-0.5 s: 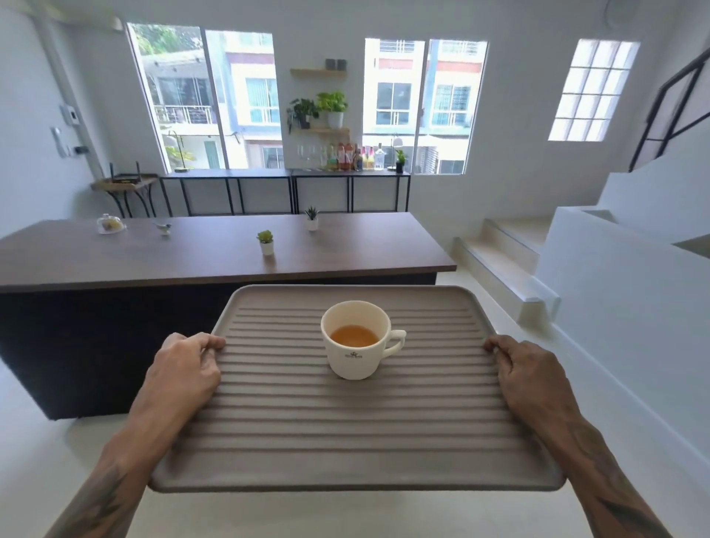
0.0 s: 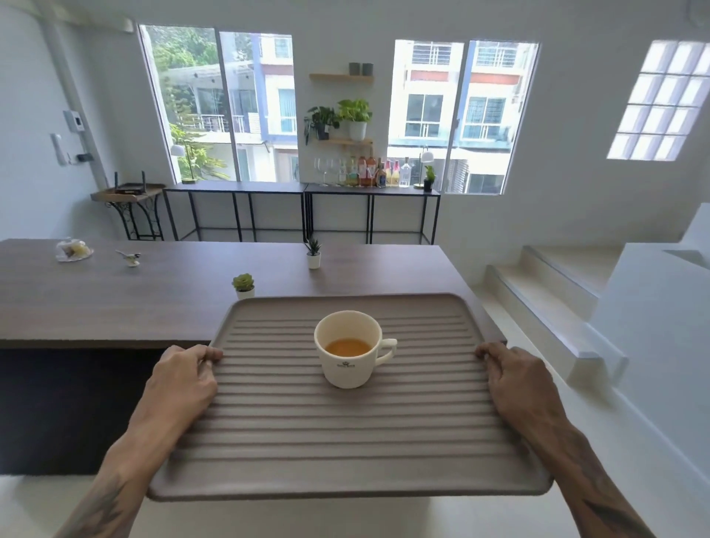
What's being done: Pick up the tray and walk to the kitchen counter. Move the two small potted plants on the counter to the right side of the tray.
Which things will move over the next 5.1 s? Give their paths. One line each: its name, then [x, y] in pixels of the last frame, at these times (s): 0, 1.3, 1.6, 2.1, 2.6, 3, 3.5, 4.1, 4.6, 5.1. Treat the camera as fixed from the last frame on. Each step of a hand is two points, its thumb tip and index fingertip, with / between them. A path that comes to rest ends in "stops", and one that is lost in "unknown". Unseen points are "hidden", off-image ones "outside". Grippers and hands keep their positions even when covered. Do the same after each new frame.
gray ribbed tray: [349, 392] [346, 299] [347, 299] [346, 301] [347, 301] [345, 294] stops
white cup of tea: [348, 349] [346, 286] [347, 287] [346, 288] [346, 288] [345, 281] stops
round green succulent in white pot: [244, 287] [244, 287] [244, 287] [244, 287] [244, 287] [244, 287] [244, 287] [244, 287] [256, 260] [288, 236]
spiky dark succulent in white pot: [313, 255] [313, 255] [313, 255] [313, 255] [313, 255] [313, 255] [313, 255] [314, 252] [294, 244] [310, 226]
left hand: [207, 361]/[224, 354] [281, 291]/[285, 286] [282, 292]/[286, 287] [281, 296]/[284, 289] [281, 296]/[285, 289] [294, 289]/[295, 280] [298, 288]/[296, 283] [265, 289]/[233, 282] [267, 264]/[250, 261] [297, 241]/[283, 234]
right hand: [488, 352]/[477, 350] [412, 291]/[409, 289] [413, 291]/[408, 290] [411, 293]/[408, 292] [410, 299]/[407, 294] [396, 274]/[397, 274] [322, 253]/[328, 250] [307, 262]/[316, 263] [291, 254]/[295, 248] [308, 234]/[312, 229]

